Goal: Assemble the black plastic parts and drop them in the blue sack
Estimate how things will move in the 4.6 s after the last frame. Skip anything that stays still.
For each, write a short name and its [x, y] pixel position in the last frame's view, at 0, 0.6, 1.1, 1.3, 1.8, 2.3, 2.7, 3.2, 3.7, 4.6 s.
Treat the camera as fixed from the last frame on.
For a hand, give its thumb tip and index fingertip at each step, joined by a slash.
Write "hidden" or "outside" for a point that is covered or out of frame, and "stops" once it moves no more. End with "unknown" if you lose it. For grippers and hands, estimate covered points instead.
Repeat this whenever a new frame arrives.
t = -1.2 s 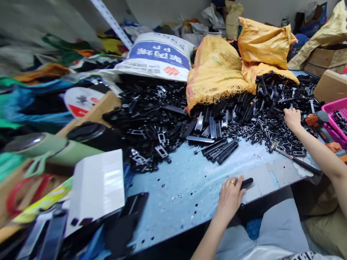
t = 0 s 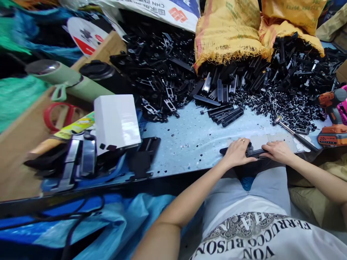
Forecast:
black plastic hinged bar assembly: [252, 152] [257, 148] [250, 145] [250, 145] [250, 145] [256, 146] [264, 191] [240, 143] [234, 129] [227, 126]
left hand: [255, 157]/[250, 144] [257, 142]/[256, 130] [249, 120]/[249, 119] [232, 136]/[231, 137] [233, 147]/[238, 143] [252, 152]/[253, 143] [248, 178]/[253, 179] [245, 151]/[237, 135] [244, 130]/[235, 118] [205, 120]/[203, 114]
right hand: [262, 155]/[265, 150] [265, 151]/[267, 146] [271, 116]/[270, 115] [266, 120]/[264, 117] [262, 140]/[262, 138] [262, 150]/[260, 141] [277, 190]/[269, 174] [241, 123]/[240, 121] [219, 112]/[217, 111] [250, 144]/[248, 135]

